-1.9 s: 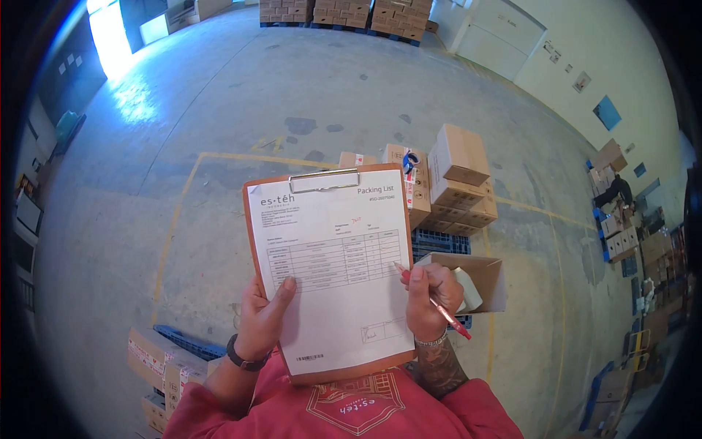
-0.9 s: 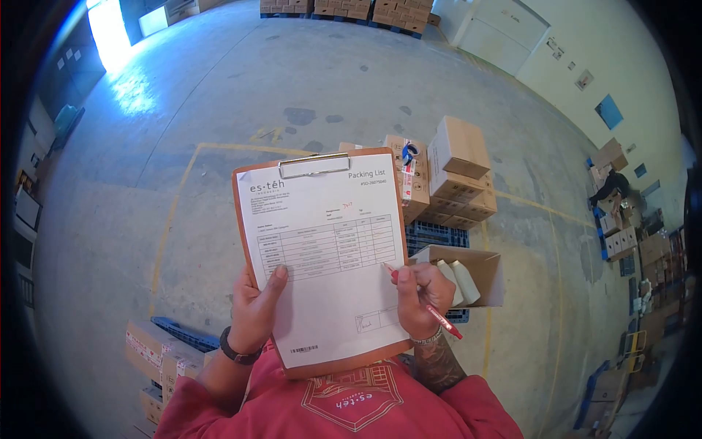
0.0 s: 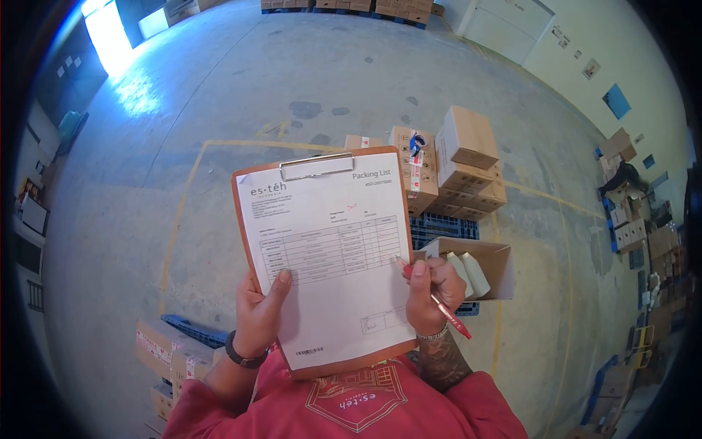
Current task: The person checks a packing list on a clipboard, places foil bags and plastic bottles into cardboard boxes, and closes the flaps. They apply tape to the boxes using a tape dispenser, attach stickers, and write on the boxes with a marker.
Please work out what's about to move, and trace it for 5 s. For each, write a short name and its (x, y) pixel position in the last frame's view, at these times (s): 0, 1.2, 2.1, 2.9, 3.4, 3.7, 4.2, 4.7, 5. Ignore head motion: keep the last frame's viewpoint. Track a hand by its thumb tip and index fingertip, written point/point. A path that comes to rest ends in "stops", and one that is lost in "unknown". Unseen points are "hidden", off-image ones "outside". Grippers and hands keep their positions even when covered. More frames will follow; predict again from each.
brown clipboard with packing list: (327, 261) (322, 256) (307, 261) (281, 268) (298, 265) (303, 267) (328, 317) (317, 336) (318, 339)
red pen: (437, 301) (420, 287) (415, 282) hidden hidden (353, 248) (313, 335) (304, 348) (304, 350)
left hand: (285, 273)/(288, 257) (285, 275)/(283, 259) (263, 276)/(253, 257) (245, 264)/(236, 259) (268, 253)/(256, 251) (278, 267)/(267, 267) (308, 313)/(301, 313) (297, 330)/(291, 335) (298, 330)/(289, 335)
right hand: (416, 264)/(419, 278) (389, 253)/(401, 267) (383, 245)/(395, 261) (529, 259)/(535, 240) (504, 229)/(514, 206) (358, 263)/(362, 250) (366, 271)/(367, 271) (362, 284)/(368, 282) (369, 286)/(376, 288)

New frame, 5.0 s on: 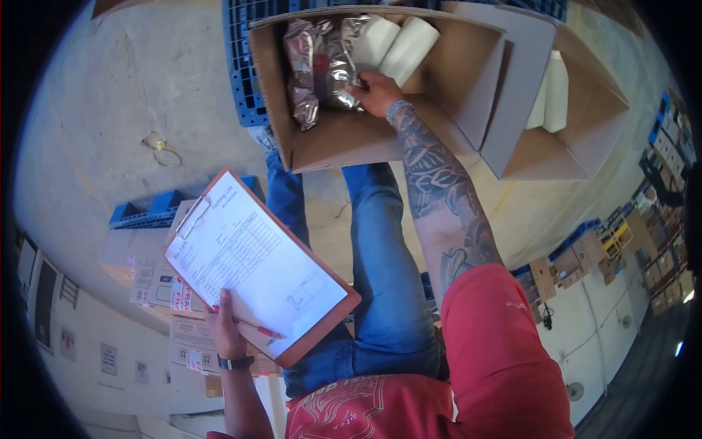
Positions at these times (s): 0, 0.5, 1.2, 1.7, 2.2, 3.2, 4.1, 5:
brown clipboard with packing list: (261, 268) (259, 272) (257, 270) (260, 273) (260, 273) (263, 280) (278, 271) (266, 275)
red pen: (248, 323) (243, 324) (244, 326) (251, 327) (247, 333) (260, 335) (273, 330) (266, 329)
silver foil bag: outside outside outside outside outside (522, 262) (450, 83) (450, 83)
silver foil bag: outside outside outside outside outside outside outside (589, 106)
crumpled silver foil bag: (343, 66) (340, 55) (337, 59) (360, 66) (363, 83) stops
left hand: (223, 292)/(216, 283) (222, 290)/(215, 277) (222, 292)/(216, 277) (225, 298)/(217, 286) (219, 300)/(212, 283) (228, 312)/(218, 293) (243, 304)/(230, 288) (232, 304)/(223, 286)
right hand: (346, 88)/(361, 86) (350, 90)/(360, 79) (305, 89)/(337, 72) (344, 80)/(370, 68) (343, 14)/(349, 30) (589, 312)/(561, 301) outside (621, 239)/(626, 234)

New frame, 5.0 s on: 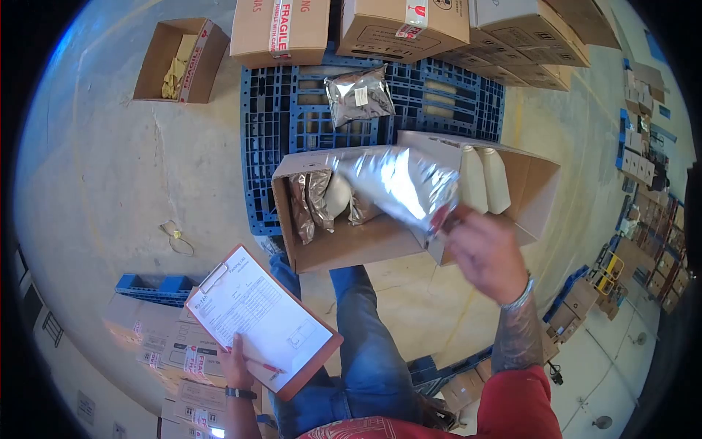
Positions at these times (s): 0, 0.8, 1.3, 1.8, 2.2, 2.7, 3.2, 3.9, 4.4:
brown clipboard with packing list: (261, 322) (262, 313) (273, 320) (268, 327) (242, 319) (233, 310) (360, 143) (429, 40) (436, 40)
red pen: (257, 361) (253, 353) (265, 361) (267, 367) (235, 358) (212, 344) (291, 175) (401, 42) (412, 37)
cardboard box with printed icons: (349, 209) (349, 209) (349, 209) (349, 209) (349, 209) (349, 209) (370, 225) (362, 229) (360, 224)
silver foil bag: (397, 187) (341, 201) (337, 201) (337, 201) (337, 201) hidden hidden hidden hidden
silver foil bag: (359, 97) (359, 97) (355, 97) (385, 117) (396, 242) (368, 224) (355, 239) stops
left hand: (234, 335)/(229, 327) (239, 323)/(229, 316) (243, 326)/(243, 320) (241, 341)/(240, 334) (212, 333)/(215, 324) (200, 323)/(206, 309) (315, 114)/(300, 100) (419, 3)/outside (329, 217)/(316, 196)
right hand: (454, 244)/(455, 240) (318, 217)/(335, 177) (377, 88)/(369, 63) (396, 114)/(399, 113) (411, 244)/(420, 245) (343, 240)/(345, 238) (446, 256)/(448, 246) (289, 306)/(291, 303) (334, 284)/(326, 286)

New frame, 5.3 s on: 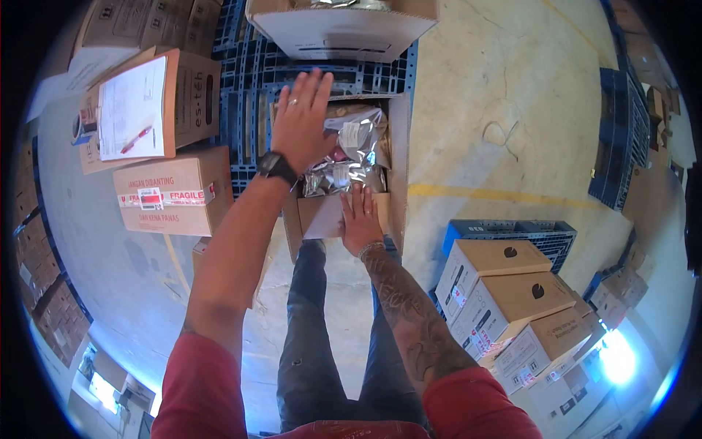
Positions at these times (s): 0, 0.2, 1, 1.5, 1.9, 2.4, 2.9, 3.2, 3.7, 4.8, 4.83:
cardboard box with printed icons: (342, 165) (339, 170) (331, 167) (341, 168) (353, 163) (357, 157) (371, 159) (366, 160) (357, 158) (350, 169) (350, 169)
blue tape dispenser with fragile tape: (81, 130) (81, 130) (81, 130) (81, 130) (81, 130) (88, 127) (94, 124) (120, 100) (271, 24) (351, 73) (350, 71)
left hand: (335, 130)/(329, 84) (330, 193)/(340, 147) (319, 176)/(323, 142) (341, 179)/(324, 143) (341, 151)/(320, 108) (336, 147)/(320, 101) (327, 123)/(320, 95) (329, 128)/(319, 96) (337, 149)/(321, 98) (339, 143)/(318, 96) (339, 143)/(318, 96)
right hand: (341, 222)/(344, 192) (342, 224)/(344, 193) (353, 156)/(363, 133) (355, 159)/(362, 136) (352, 144)/(347, 119) (147, 106)/(137, 93) (82, 141)/(72, 139) (50, 166)/(37, 173) (237, 26)/(246, 8) (332, 69)/(332, 72) (331, 69)/(331, 72)

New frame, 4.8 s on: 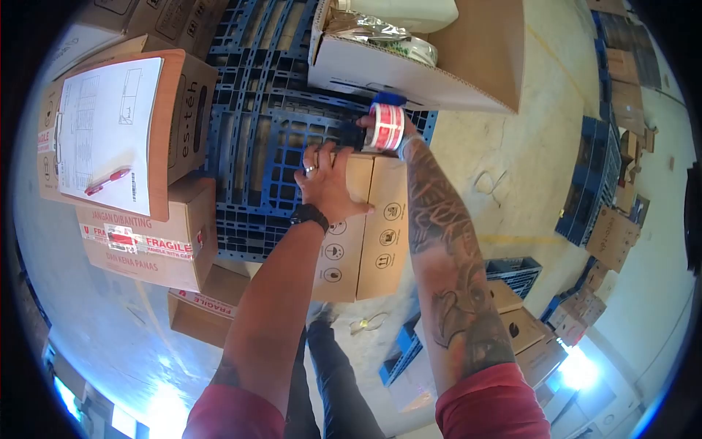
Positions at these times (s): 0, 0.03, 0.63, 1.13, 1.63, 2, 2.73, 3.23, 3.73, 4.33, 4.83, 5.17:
cardboard box with printed icons: (356, 225) (359, 227) (390, 269) (399, 285) (401, 280) (366, 246) (370, 244) (388, 255) (423, 306) (428, 350) stops
blue tape dispenser with fragile tape: (381, 124) (381, 122) (374, 241) (347, 309) (357, 325) (412, 150) (361, 204) (343, 322) (386, 321) (406, 277) stops
left hand: (366, 211)/(348, 151) (366, 211)/(348, 151) (340, 210)/(337, 183) (383, 249)/(394, 226) (370, 235)/(378, 209) (340, 161)/(336, 149) (332, 158)/(334, 150) (359, 196)/(364, 167) (335, 285)/(359, 268) (212, 412)/(199, 395) (253, 426)/(235, 386) (259, 397)/(247, 365)
right hand: (363, 116)/(361, 119) (363, 117)/(362, 120) (364, 234)/(376, 229) (351, 296)/(348, 293) (345, 315)/(344, 308) (381, 147)/(378, 131) (349, 187)/(362, 185) (337, 313)/(341, 308) (393, 304)/(397, 301) (441, 375)/(449, 363) outside outside

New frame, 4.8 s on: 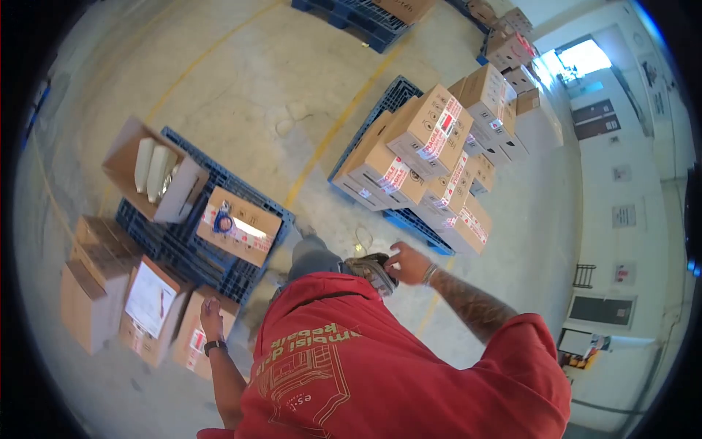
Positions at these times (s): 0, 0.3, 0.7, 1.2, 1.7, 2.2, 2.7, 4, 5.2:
red and white sticker with yellow backing: hidden hidden (369, 252) (230, 291) (217, 366) (219, 403) (240, 414) (237, 421) (232, 414)
left hand: (213, 300)/(211, 298) (220, 295)/(217, 293) (215, 306)/(210, 301) (235, 289)/(229, 253) (215, 353)/(203, 349) (247, 407)/(247, 409) (262, 419)/(266, 417) (253, 430)/(261, 424) (247, 422)/(254, 417)
right hand: (391, 271)/(388, 269) (375, 269)/(374, 268) (374, 254)/(377, 250) (252, 292)/(241, 272) (228, 354)/(216, 346) (259, 384)/(304, 408) (275, 392)/(321, 412) (270, 401)/(310, 413) (269, 395)/(311, 405)

